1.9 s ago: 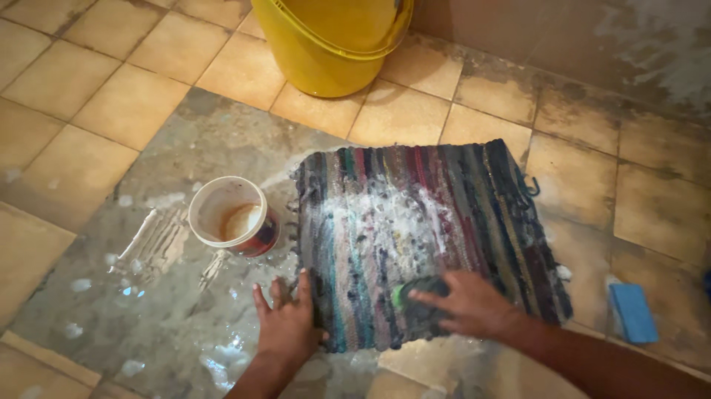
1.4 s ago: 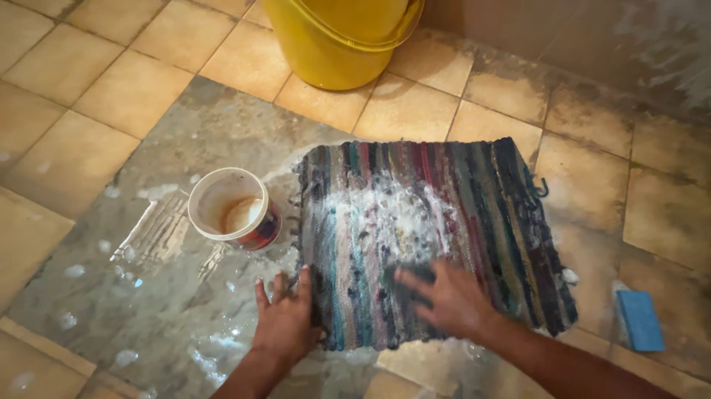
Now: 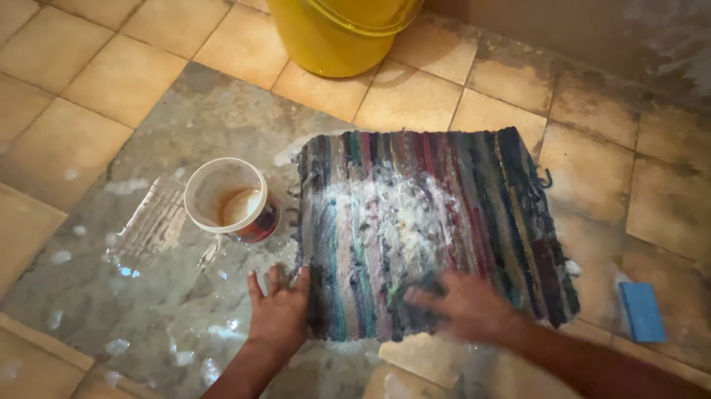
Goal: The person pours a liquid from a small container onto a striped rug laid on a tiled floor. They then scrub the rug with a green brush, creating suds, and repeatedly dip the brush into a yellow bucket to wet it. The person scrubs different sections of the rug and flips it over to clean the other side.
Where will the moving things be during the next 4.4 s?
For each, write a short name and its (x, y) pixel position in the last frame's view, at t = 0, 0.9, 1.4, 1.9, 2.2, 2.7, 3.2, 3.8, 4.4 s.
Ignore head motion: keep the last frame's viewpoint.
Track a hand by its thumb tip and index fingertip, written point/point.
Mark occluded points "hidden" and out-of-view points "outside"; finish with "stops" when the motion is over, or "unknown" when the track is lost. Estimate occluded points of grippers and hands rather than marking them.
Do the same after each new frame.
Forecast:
black scrub brush with green bristles: (420, 297) (443, 247) (418, 295) (381, 236) (397, 190) (362, 213) (368, 207) (424, 188) (418, 190)
striped woven rug: (431, 233) (431, 233) (420, 249) (419, 228) stops
left hand: (298, 317)/(302, 266) (323, 316)/(300, 261) (300, 293)/(297, 252) (363, 313)/(334, 242) (365, 322)/(333, 247) (365, 294)/(330, 234) (359, 292)/(331, 226) stops
right hand: (434, 332)/(401, 299) (438, 268)/(433, 223) (417, 325)/(399, 278) (384, 262)/(368, 228) (381, 218)/(379, 182) (349, 229)/(345, 195) (364, 233)/(347, 203) (416, 206)/(408, 172) (395, 203)/(428, 168)

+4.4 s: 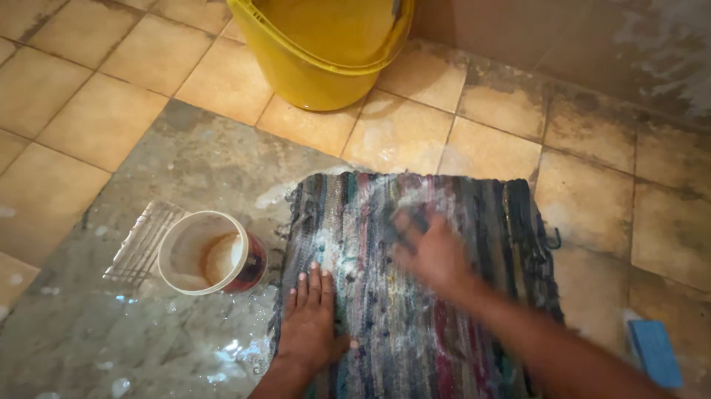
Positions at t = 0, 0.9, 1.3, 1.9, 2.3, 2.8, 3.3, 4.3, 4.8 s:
black scrub brush with green bristles: (416, 227) (386, 210) (401, 188) (334, 238) (327, 216) (359, 169) (376, 197) (433, 236) (437, 259)
right hand: (391, 243)/(424, 203) (359, 223)/(388, 195) (380, 203)/(387, 173) (319, 266)/(309, 230) (317, 239)/(305, 208) (344, 188)/(348, 155) (363, 225)/(357, 189) (428, 266)/(421, 229) (433, 259)/(445, 257)

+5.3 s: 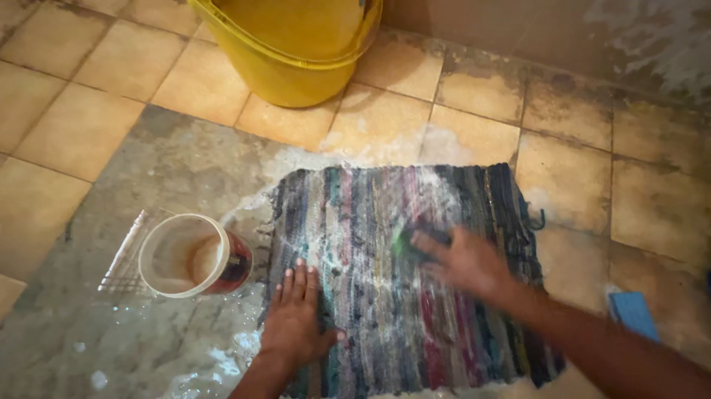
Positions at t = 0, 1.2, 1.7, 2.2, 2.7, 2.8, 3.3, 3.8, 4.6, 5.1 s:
black scrub brush with green bristles: (428, 246) (437, 223) (420, 286) (453, 229) (455, 232) (443, 282) (430, 315) (451, 273) (420, 314) (469, 270)
left hand: (342, 336)/(307, 265) (340, 336)/(308, 265) (340, 334)/(307, 264) (339, 333)/(310, 261) (338, 334)/(310, 261) (338, 333)/(310, 261) (337, 332)/(307, 261) (336, 334)/(308, 263) (378, 304)/(364, 256) (378, 301)/(358, 256)
right hand: (428, 273)/(416, 236) (430, 245)/(424, 210) (417, 311)/(402, 275) (438, 250)/(438, 212) (445, 255)/(445, 220) (430, 312)/(415, 271) (428, 338)/(412, 302) (440, 299)/(439, 258) (402, 325)/(406, 286) (449, 276)/(463, 251)

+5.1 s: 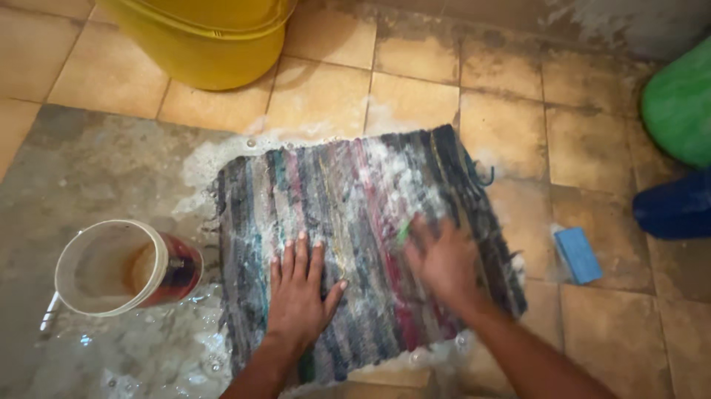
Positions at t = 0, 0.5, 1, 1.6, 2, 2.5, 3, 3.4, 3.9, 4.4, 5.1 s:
black scrub brush with green bristles: (425, 238) (437, 244) (440, 250) (386, 317) (440, 277) (477, 265) (499, 254) (402, 311) (391, 314) (438, 259) (374, 323)
right hand: (408, 247)/(417, 221) (416, 249)/(428, 220) (418, 251)/(440, 228) (360, 334)/(371, 298) (417, 276)/(439, 249) (457, 262)/(476, 240) (478, 258)/(499, 236) (387, 337)/(384, 297) (376, 343)/(373, 303) (416, 265)/(431, 237) (358, 341)/(359, 303)

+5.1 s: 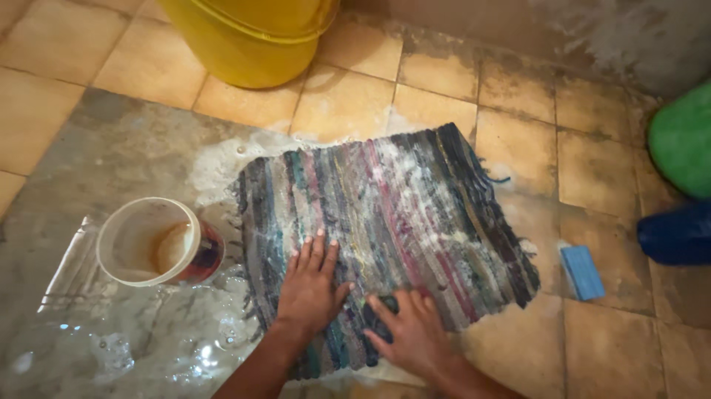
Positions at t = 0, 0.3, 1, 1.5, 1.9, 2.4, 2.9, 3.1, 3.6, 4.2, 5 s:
black scrub brush with green bristles: (384, 317) (456, 255) (441, 281) (482, 249) (463, 263) (462, 261) (462, 256) (453, 254) (389, 220) outside outside
small white plastic tub with red label: (159, 244) (159, 244) (159, 244) (159, 244) (159, 244) (159, 244) (170, 215) (216, 207) (236, 88) outside outside
left hand: (350, 284)/(332, 240) (350, 287)/(333, 240) (349, 286)/(332, 242) (346, 287)/(328, 244) (337, 288)/(322, 244) (225, 252)/(184, 233) (189, 229)/(167, 237) (209, 215)/(180, 228) (240, 96)/(211, 88) (207, 5)/outside outside
right hand: (367, 333)/(371, 296) (436, 257)/(453, 234) (420, 287)/(435, 259) (462, 247)/(486, 228) (444, 264)/(465, 236) (443, 265)/(464, 235) (444, 260)/(469, 233) (438, 242)/(458, 223) (373, 230)/(394, 193) outside outside

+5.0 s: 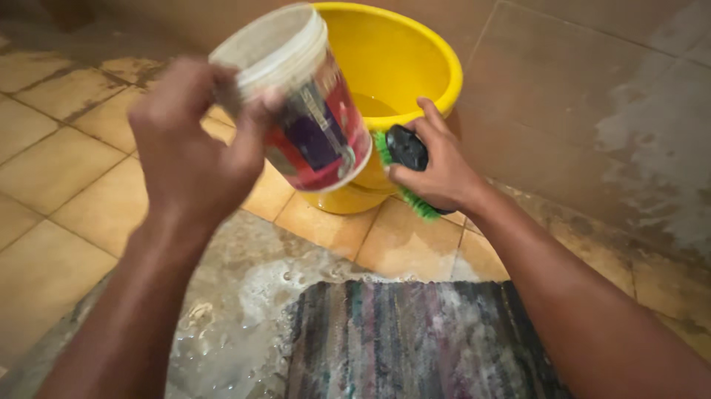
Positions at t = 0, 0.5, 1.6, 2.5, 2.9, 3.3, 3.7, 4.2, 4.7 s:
black scrub brush with green bristles: (409, 166) (422, 152) (409, 120) (408, 132) (420, 143) (504, 71) (513, 181) (535, 306) (608, 358)
small white plastic tub with red label: (298, 100) (344, 51) (342, 124) (356, 103) (363, 51) (374, 4) (376, 172) (387, 321) (444, 347)
left hand: (268, 94)/(236, 87) (317, 24)/(305, 14) (321, 116)/(321, 114) (339, 109)/(351, 94) (352, 42)/(362, 30) (353, 0)/outside (333, 177)/(340, 156) (352, 330)/(364, 320) (413, 357)/(421, 346)
right hand: (395, 171)/(406, 128) (404, 146)/(421, 115) (390, 132)/(416, 88) (390, 130)/(410, 97) (394, 111)/(422, 94) (477, 29)/(490, 21) (483, 210)/(483, 142) (529, 342)/(506, 258) (602, 388)/(587, 309)

